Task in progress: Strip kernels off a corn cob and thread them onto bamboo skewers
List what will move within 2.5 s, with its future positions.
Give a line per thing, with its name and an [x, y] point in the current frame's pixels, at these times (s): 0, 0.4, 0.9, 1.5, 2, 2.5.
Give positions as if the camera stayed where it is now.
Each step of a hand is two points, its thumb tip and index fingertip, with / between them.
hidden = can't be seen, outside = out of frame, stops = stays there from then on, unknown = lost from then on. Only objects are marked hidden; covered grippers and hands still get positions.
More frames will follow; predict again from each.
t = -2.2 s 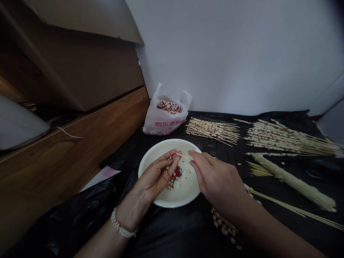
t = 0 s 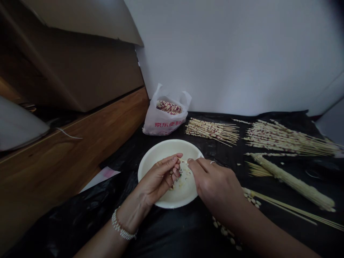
left hand: [177, 160]/[181, 155] [180, 161]/[184, 158] [174, 170]/[179, 153] [175, 160]/[178, 154] [165, 151]/[181, 151] [165, 150]/[183, 153]
right hand: [196, 170]/[192, 174] [192, 166]/[187, 168] [194, 165]/[189, 161] [195, 165]/[188, 159] [195, 175]/[190, 178] [194, 177]/[187, 175]

